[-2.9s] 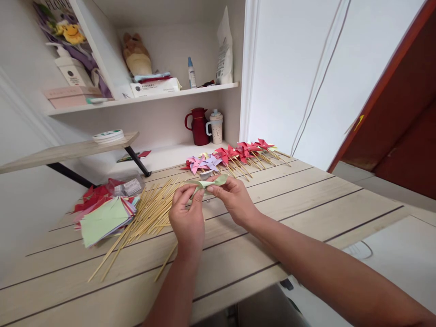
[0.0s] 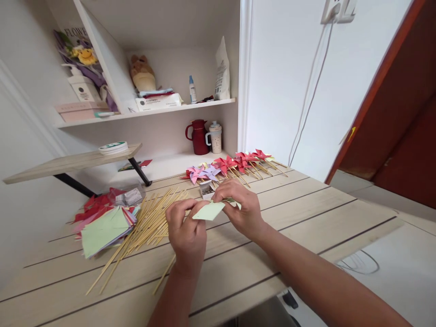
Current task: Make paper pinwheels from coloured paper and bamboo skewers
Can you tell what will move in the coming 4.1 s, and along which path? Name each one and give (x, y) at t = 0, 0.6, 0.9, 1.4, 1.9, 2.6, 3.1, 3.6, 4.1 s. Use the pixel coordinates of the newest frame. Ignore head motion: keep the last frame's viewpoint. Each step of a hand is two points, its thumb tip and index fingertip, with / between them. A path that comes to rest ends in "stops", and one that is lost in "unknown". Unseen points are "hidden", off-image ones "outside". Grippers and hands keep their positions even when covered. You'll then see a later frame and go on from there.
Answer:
light green paper pinwheel head: (213, 209) (215, 213) (215, 214) (220, 191) (214, 194) (219, 186) (218, 185) (218, 185) (215, 190)
left hand: (200, 208)/(209, 203) (204, 210)/(211, 204) (205, 209)/(211, 205) (202, 203)/(204, 194) (167, 201)/(178, 198) (147, 200)/(153, 199) (156, 215)/(159, 213) (154, 216)/(154, 220) (157, 204)/(160, 205)
right hand: (218, 198)/(214, 204) (218, 199)/(212, 205) (220, 197)/(213, 206) (226, 188)/(225, 187) (217, 191)/(221, 190) (220, 185)/(225, 184) (221, 185)/(227, 183) (221, 185)/(225, 184) (217, 189)/(222, 188)

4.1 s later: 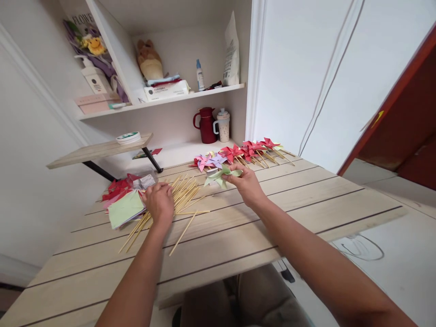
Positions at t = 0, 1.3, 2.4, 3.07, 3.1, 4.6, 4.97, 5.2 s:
light green paper pinwheel head: (220, 176) (221, 197) (221, 198) (216, 204) (216, 204) (221, 205) stops
bamboo skewer: hidden (205, 191) (204, 193) (206, 201) stops
left hand: (169, 188)/(172, 189) (206, 195)/(209, 196) (204, 193)/(209, 198) (208, 197)/(213, 208) (209, 198)/(213, 211) (212, 201)/(217, 206) stops
right hand: (222, 176)/(226, 174) (220, 188)/(219, 193) (221, 190)/(219, 192) (217, 195)/(215, 198) (217, 194)/(215, 198) (222, 192)/(218, 198) stops

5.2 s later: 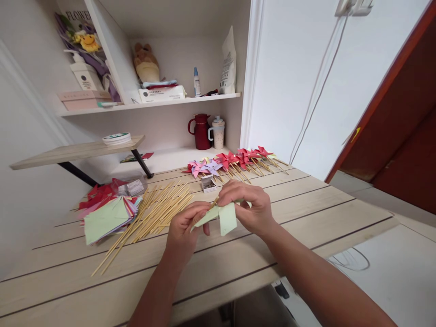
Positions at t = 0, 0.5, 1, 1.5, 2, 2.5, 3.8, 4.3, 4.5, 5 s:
light green paper pinwheel head: (222, 214) (223, 214) (222, 214) (222, 214) (223, 214) (222, 214) (226, 214) (230, 207) (227, 218) (228, 219)
bamboo skewer: (204, 213) (203, 215) (203, 214) (203, 215) (203, 215) (203, 215) (215, 215) (216, 208) (213, 210) (213, 214)
left hand: (210, 213)/(215, 215) (209, 213)/(214, 210) (209, 214)/(212, 211) (208, 212)/(213, 211) (209, 213)/(213, 211) (206, 214)/(213, 210) (208, 222)/(217, 215) (213, 216)/(218, 208) (199, 217)/(212, 209) (198, 220)/(211, 209)
right hand: (222, 201)/(219, 208) (223, 201)/(220, 207) (223, 201)/(220, 207) (224, 201)/(219, 208) (224, 201)/(219, 208) (222, 202)/(219, 207) (225, 207)/(227, 206) (229, 202)/(231, 203) (230, 208)/(230, 209) (230, 212)/(231, 212)

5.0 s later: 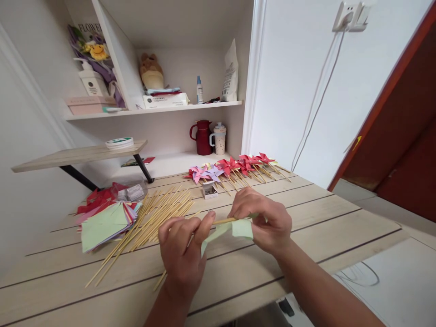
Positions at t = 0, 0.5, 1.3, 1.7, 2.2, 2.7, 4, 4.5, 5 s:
light green paper pinwheel head: (232, 228) (227, 219) (215, 196) (193, 194) (179, 193) (171, 192) (174, 182) (167, 184) (203, 148)
bamboo skewer: (216, 223) (210, 220) (204, 224) (192, 228) (188, 223) (184, 218) (190, 212) (187, 207) (216, 178)
left hand: (200, 229)/(214, 217) (203, 227)/(218, 216) (214, 214)/(218, 215) (200, 207)/(201, 210) (188, 203)/(187, 206) (180, 205)/(178, 204) (193, 204)/(193, 203) (192, 203)/(193, 202) (199, 204)/(202, 201)
right hand: (234, 221)/(236, 221) (231, 213)/(233, 217) (241, 187)/(241, 168) (231, 184)/(226, 183) (197, 223)/(204, 221) (194, 241)/(194, 219) (197, 220)/(201, 230) (197, 225)/(202, 224) (216, 194)/(219, 198)

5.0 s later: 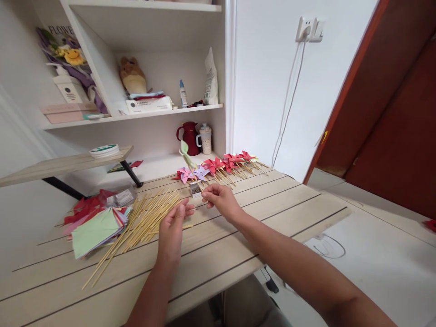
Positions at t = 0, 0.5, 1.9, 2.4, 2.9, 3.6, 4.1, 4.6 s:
light green paper pinwheel head: (186, 153) (243, 138) (247, 156) (248, 160) stops
bamboo skewer: (198, 180) (253, 154) (257, 167) (257, 171) stops
left hand: (184, 204)/(188, 201) (216, 235)/(221, 238) (215, 237)/(219, 234) (215, 237)/(219, 235) (216, 239)/(220, 237) (216, 238)/(219, 236) (214, 236)/(218, 233) (216, 238)/(220, 238)
right hand: (200, 194)/(203, 197) (261, 165)/(258, 167) (263, 174)/(261, 175) (260, 171)/(261, 173) (266, 166)/(265, 165) (240, 181)/(241, 184) (236, 186)/(239, 190) (238, 182)/(237, 182)

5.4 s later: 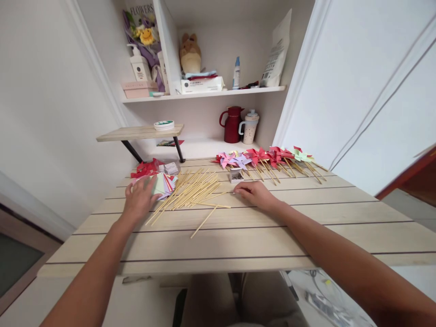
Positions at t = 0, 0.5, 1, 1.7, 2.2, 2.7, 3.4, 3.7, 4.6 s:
light green square paper sheet: (156, 186) (155, 184) (156, 184) (156, 186) (157, 186) (158, 184) (146, 184) (147, 183) (154, 186)
left hand: (158, 192)/(157, 177) (159, 190)/(157, 179) (159, 183)/(160, 177) (163, 191)/(165, 184) (157, 189)/(158, 176) (158, 184)/(159, 182) (156, 179)/(157, 185) (152, 179)/(155, 186) (139, 189)/(141, 191)
right hand: (237, 190)/(235, 195) (240, 192)/(240, 197) (240, 192)/(240, 198) (240, 193)/(240, 199) (239, 195)/(238, 199) (239, 195)/(238, 200) stops

